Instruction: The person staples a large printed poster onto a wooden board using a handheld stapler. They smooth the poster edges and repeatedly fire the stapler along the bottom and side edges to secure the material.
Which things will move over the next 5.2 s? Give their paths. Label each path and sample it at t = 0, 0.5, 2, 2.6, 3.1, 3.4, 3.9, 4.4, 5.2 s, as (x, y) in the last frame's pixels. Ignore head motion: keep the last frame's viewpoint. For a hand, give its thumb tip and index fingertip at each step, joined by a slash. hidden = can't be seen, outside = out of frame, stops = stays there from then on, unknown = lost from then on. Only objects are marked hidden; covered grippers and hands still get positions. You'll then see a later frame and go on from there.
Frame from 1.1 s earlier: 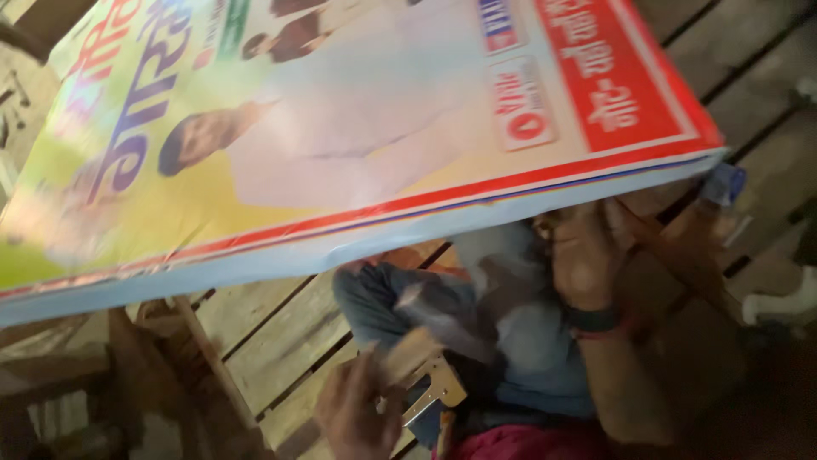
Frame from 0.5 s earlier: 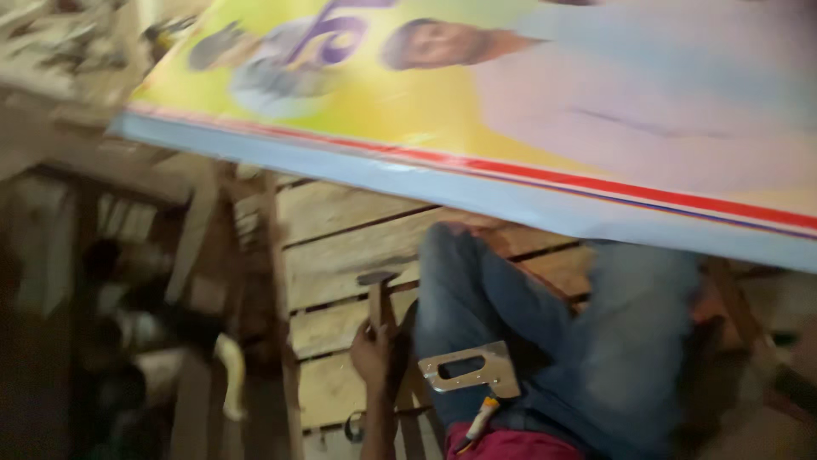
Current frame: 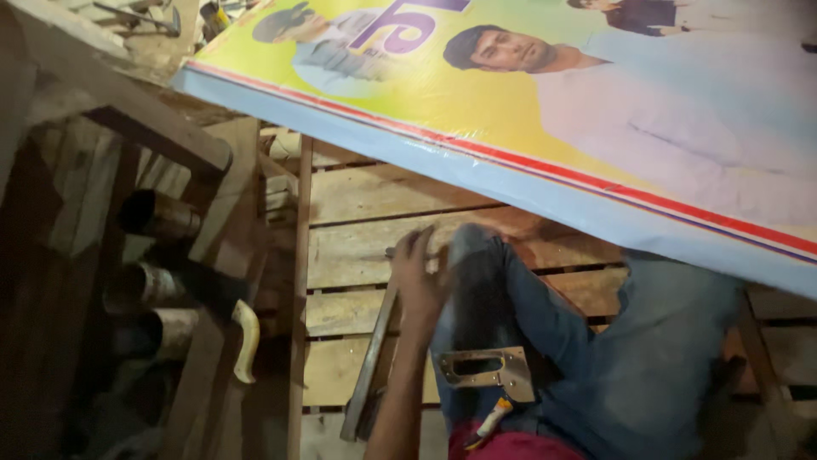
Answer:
large printed poster on wooden board: (616, 79) (616, 73) (724, 88) (741, 92) (732, 91) (747, 93) (733, 86) (689, 69) (643, 141)
left hand: (452, 253)/(435, 230) (679, 283)/(743, 259) (737, 299)/(787, 294) (813, 324)/outside (801, 327)/outside (803, 324)/outside (811, 335)/outside (812, 331)/outside (544, 290)/(546, 270)

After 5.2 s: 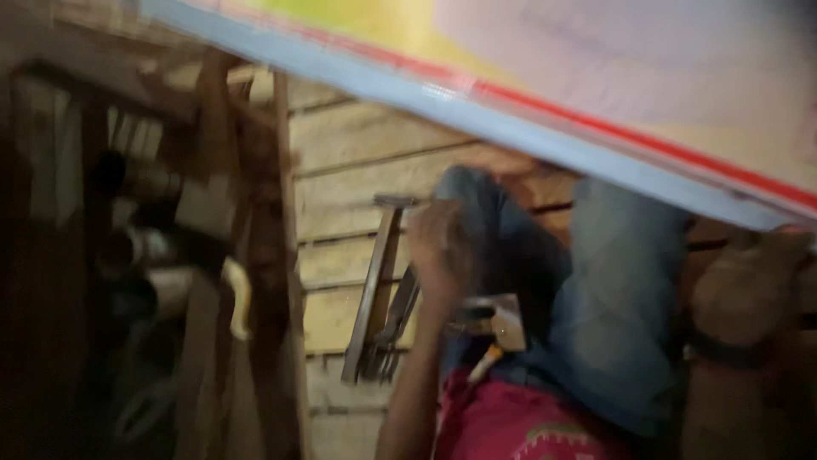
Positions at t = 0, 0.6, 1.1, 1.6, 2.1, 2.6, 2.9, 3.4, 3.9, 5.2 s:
metal staple gun: (488, 322) (479, 322) (462, 304) (479, 287) (681, 291) (701, 281) (690, 280) (694, 282) (685, 277) (766, 310)
large printed poster on wooden board: (587, 38) (531, 22) outside outside outside outside outside outside stops
left hand: (465, 223)/(466, 201) (499, 375)/(475, 312) (438, 344)/(438, 298) (466, 328)/(455, 279) (631, 367)/(654, 303) (653, 334)/(660, 294) (656, 328)/(649, 308) (664, 323)/(641, 303) (674, 313)/(648, 296) (690, 351)/(692, 314)
right hand: (768, 231)/(758, 213) (722, 245)/(718, 227) (705, 227)/(697, 223) (694, 229)/(680, 232) (673, 243)/(666, 239) (685, 240)/(677, 236) (696, 280)/(709, 230) (661, 325)/(726, 219) (653, 328)/(729, 226) (754, 263)/(793, 229)

